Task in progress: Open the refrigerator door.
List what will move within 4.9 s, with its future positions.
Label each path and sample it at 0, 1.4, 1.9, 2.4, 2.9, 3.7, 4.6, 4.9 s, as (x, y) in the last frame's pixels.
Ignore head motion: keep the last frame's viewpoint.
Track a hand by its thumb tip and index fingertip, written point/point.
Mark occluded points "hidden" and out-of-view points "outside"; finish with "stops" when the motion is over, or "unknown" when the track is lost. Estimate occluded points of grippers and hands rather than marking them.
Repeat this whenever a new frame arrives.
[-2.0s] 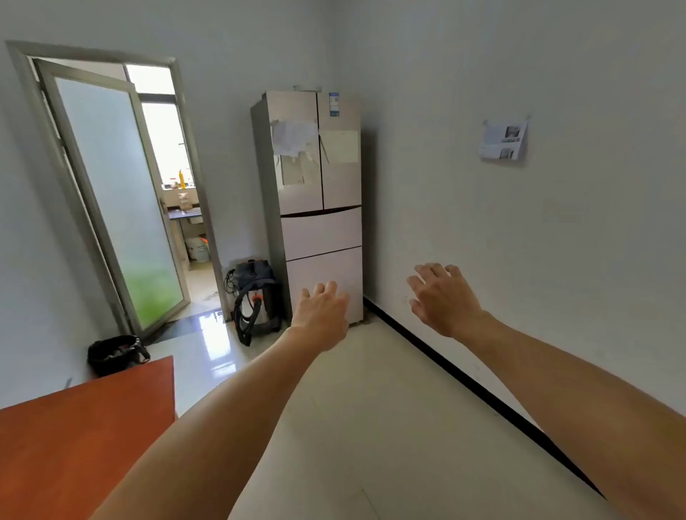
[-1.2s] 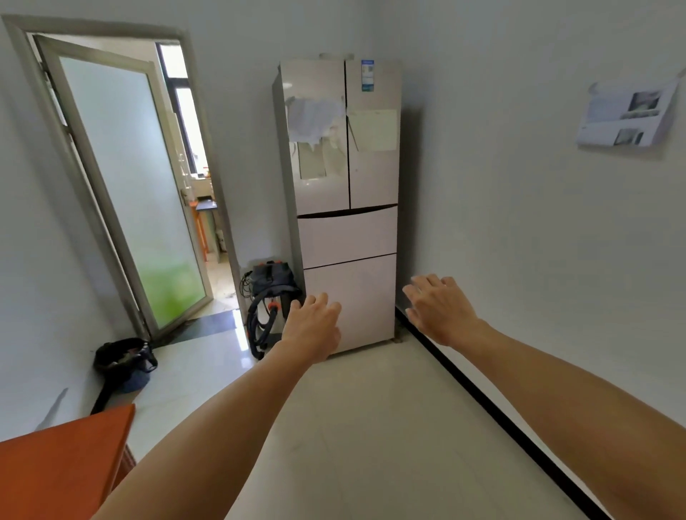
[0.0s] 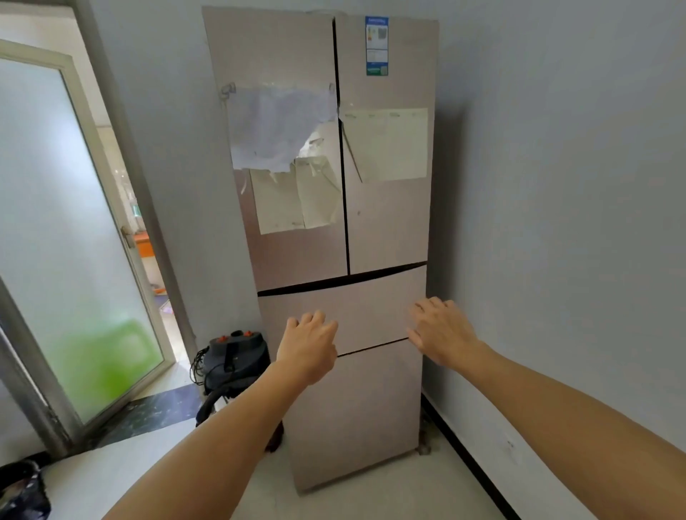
right upper refrigerator door: (386, 150) (386, 181) (401, 185) (425, 161) (454, 143) (459, 146) (427, 218) (427, 218)
left upper refrigerator door with torn papers: (284, 155) (284, 155) (284, 155) (284, 155) (284, 155) (284, 155) (284, 155) (302, 177)
left hand: (333, 339)/(332, 328) (330, 258)/(337, 243) (328, 259)/(337, 242) (378, 227)/(376, 215) (432, 181)/(423, 178) (476, 183)/(475, 167) (308, 233)/(295, 225) (301, 272)/(302, 282)
right hand: (408, 326)/(414, 316) (379, 252)/(392, 262) (397, 257)/(399, 266) (438, 245)/(457, 247) (458, 256)/(464, 228) (491, 248)/(497, 222) (350, 232)/(350, 233) (339, 225)/(340, 224)

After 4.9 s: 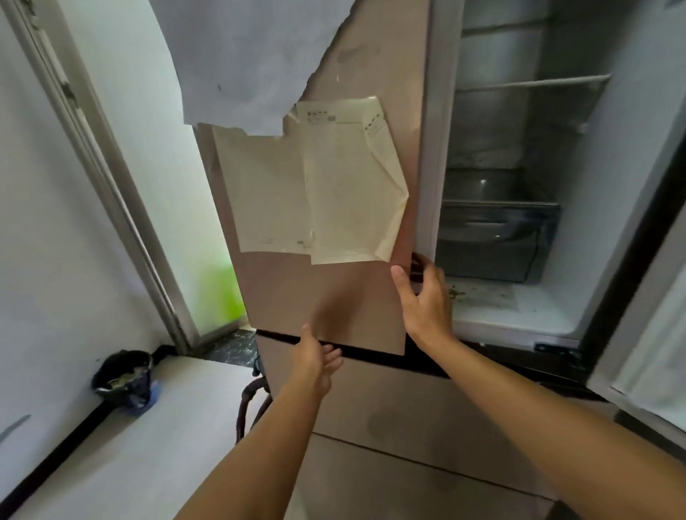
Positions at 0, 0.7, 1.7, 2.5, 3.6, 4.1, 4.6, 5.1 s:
left upper refrigerator door with torn papers: (305, 150) (304, 139) (189, 151) (150, 145) (175, 173) stops
clear plastic crisper drawer: (496, 241) (496, 241) (496, 241) (496, 241) (496, 241) (424, 230) (412, 264) (408, 283)
left hand: (311, 326)/(319, 335) (310, 325)/(332, 326) (53, 349)/(113, 352) (14, 283)/outside (381, 226)/(380, 202) (397, 214)/(390, 204) (385, 238)/(378, 226) (374, 257)/(377, 226)
right hand: (395, 265)/(413, 254) (387, 274)/(400, 270) (270, 334)/(288, 312) (142, 356)/(179, 350) (492, 210)/(481, 227) (504, 209)/(472, 217) (522, 235)/(482, 241) (525, 253)/(478, 260)

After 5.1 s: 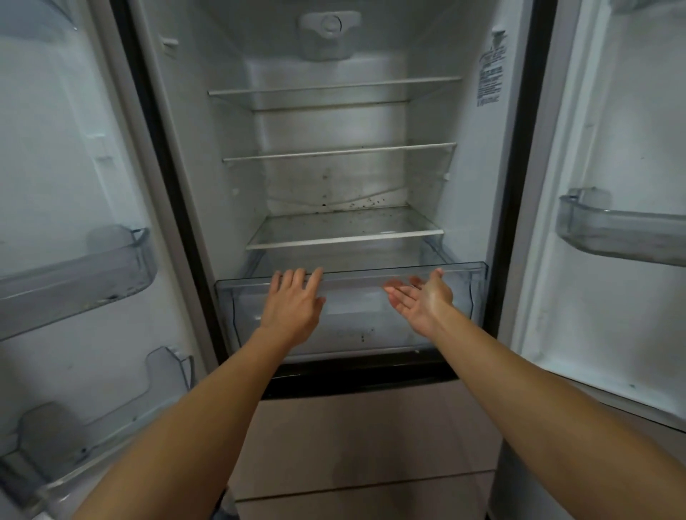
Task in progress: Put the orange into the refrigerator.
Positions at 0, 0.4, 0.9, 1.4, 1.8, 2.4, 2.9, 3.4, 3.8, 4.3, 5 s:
clear plastic crisper drawer: (354, 311) (275, 379) stops
left hand: (322, 293)/(318, 266) (267, 374)/(263, 368) outside unknown
right hand: (436, 270)/(405, 281) (328, 350)/(333, 352) outside unknown

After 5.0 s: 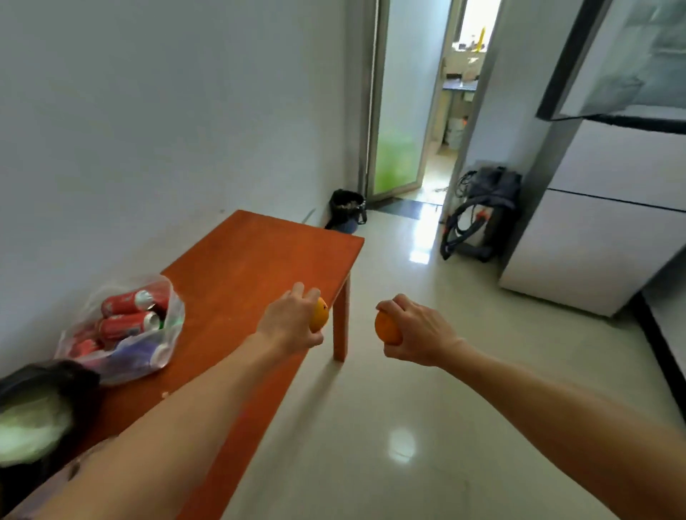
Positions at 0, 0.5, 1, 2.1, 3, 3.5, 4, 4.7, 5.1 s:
orange: (316, 313) (503, 261) (610, 197) outside (665, 70) (652, 88) (660, 73) hidden hidden
orange: (388, 327) (570, 279) outside outside outside (685, 86) outside hidden hidden
left hand: (323, 332)/(318, 295) (498, 277)/(511, 248) (606, 207)/(623, 186) outside (663, 78)/(658, 71) (654, 91)/(652, 85) (667, 65)/(660, 62) (672, 55)/(672, 54) (654, 95)/(657, 94)
right hand: (383, 348)/(378, 305) (560, 297)/(562, 265) (669, 235)/outside outside outside outside/(676, 86) outside outside (652, 82)/(640, 81)

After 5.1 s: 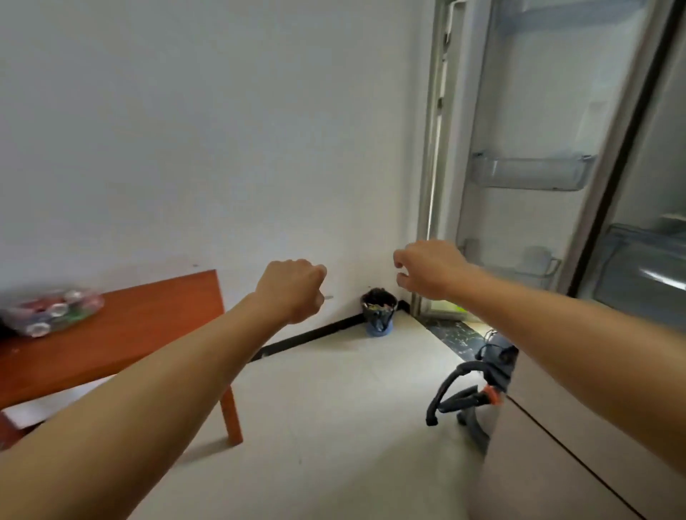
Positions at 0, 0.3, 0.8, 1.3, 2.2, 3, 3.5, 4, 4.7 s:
left hand: (316, 285)/(309, 284) (109, 360)/(106, 361) outside outside outside outside outside outside outside
right hand: (396, 270)/(398, 264) (202, 316)/(211, 310) outside outside outside outside outside outside outside

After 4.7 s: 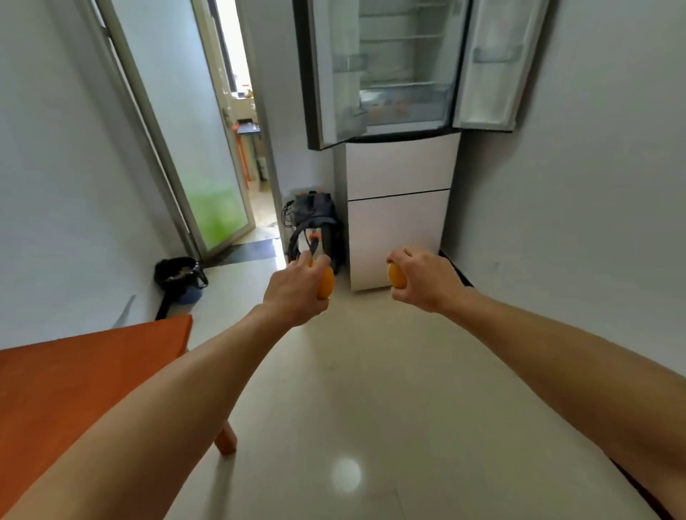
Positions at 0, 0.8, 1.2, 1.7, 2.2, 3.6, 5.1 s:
orange: (323, 282) (401, 155) (402, 130) (398, 78) (392, 81) (389, 99) hidden
orange: (398, 276) (448, 146) (437, 118) (427, 79) (418, 67) (408, 103) hidden
left hand: (326, 303)/(325, 262) (403, 163)/(405, 140) (405, 136)/(405, 117) (403, 85)/(399, 70) (397, 86)/(391, 77) (385, 89)/(383, 87) (400, 208)/(399, 212)
right hand: (391, 292)/(390, 261) (440, 158)/(444, 140) (432, 129)/(434, 114) (422, 89)/(425, 76) (412, 74)/(416, 68) (402, 86)/(401, 83) (372, 187)/(364, 189)

